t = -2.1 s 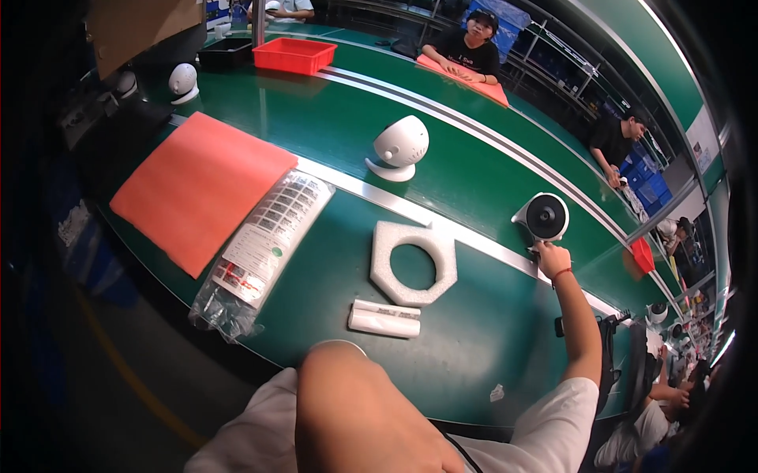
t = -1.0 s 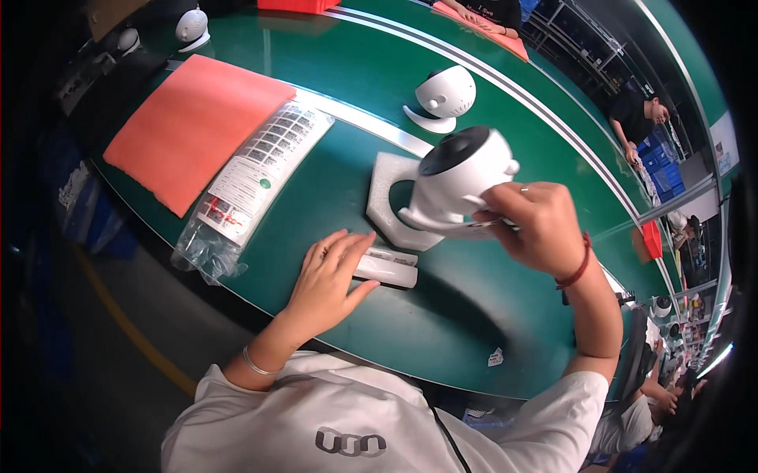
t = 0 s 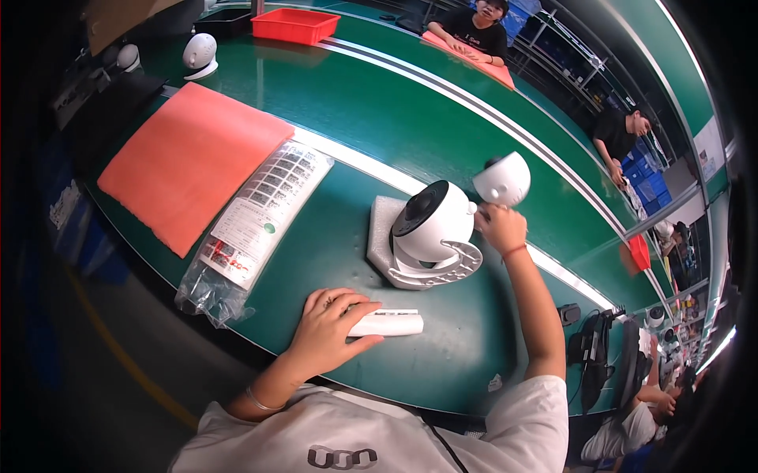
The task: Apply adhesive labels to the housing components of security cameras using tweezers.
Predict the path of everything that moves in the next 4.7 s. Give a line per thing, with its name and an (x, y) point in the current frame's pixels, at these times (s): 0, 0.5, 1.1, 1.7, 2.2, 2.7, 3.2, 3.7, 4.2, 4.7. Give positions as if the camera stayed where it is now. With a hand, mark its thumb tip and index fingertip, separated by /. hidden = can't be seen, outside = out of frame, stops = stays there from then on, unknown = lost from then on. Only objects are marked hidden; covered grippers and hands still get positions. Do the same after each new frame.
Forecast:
white round security camera: (502, 182) (530, 269) stops
curled white label sheet: (386, 323) (414, 328) (463, 371) (443, 367) (436, 353) (436, 355) (434, 349) (434, 345) (440, 333) (431, 338)
black tweezers: hidden hidden hidden (535, 353) (493, 345) (481, 348) (465, 373) (456, 368) (450, 365) (447, 366)
left hand: (376, 337)/(378, 306) (392, 340)/(390, 286) (418, 379)/(417, 310) (408, 345)/(414, 334) (399, 330)/(407, 322) (406, 343)/(398, 334) (408, 346)/(404, 324) (399, 339)/(402, 323) (418, 340)/(408, 314) (402, 332)/(399, 314)
right hand: (476, 215)/(486, 214) (512, 300)/(515, 292) (459, 339)/(462, 323) (588, 341)/(531, 327) (471, 362)/(480, 330) (457, 355)/(463, 337) (449, 358)/(456, 354) (451, 355)/(450, 349) (447, 351)/(444, 341) (440, 349)/(443, 343)

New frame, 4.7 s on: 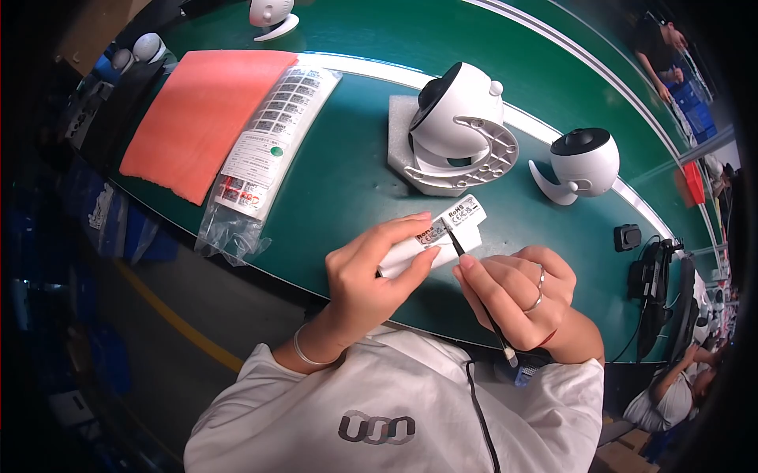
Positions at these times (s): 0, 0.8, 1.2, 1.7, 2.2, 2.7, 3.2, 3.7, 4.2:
curled white label sheet: (431, 241) (429, 268) (424, 256) (428, 244) (416, 247) stops
black tweezers: (481, 290) (519, 298) (506, 303) (505, 298) (498, 280) (468, 245) (467, 241) (467, 239) (465, 235)
small RoHS adhesive label: (431, 234) (434, 251) (433, 248) (433, 238) (450, 207) (438, 184) stops
left hand: (428, 247)/(420, 222) (419, 252)/(424, 241) (413, 252)/(420, 243) (431, 257)/(418, 222) (410, 236)/(414, 200) (407, 235)/(411, 162) (405, 237)/(407, 163) unknown
right hand: (473, 266)/(475, 258) (490, 285)/(504, 269) (477, 282)/(485, 278) (478, 279)/(485, 275) (483, 257)/(489, 251) (460, 226)/(460, 215) (455, 222)/(456, 212) stops

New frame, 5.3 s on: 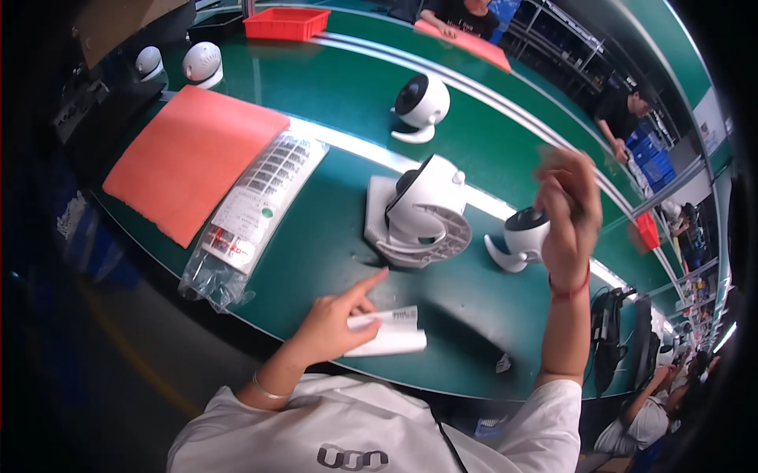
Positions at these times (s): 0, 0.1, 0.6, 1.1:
white round security camera: (426, 208) (426, 208) (439, 193) (535, 146)
left hand: (378, 324)/(382, 269) (380, 332)/(389, 285) (383, 331)/(396, 305) (385, 335)/(397, 312)
right hand: (537, 189)/(528, 162) (483, 156)/(478, 130) (459, 185)/(448, 140) (529, 154)/(551, 122)

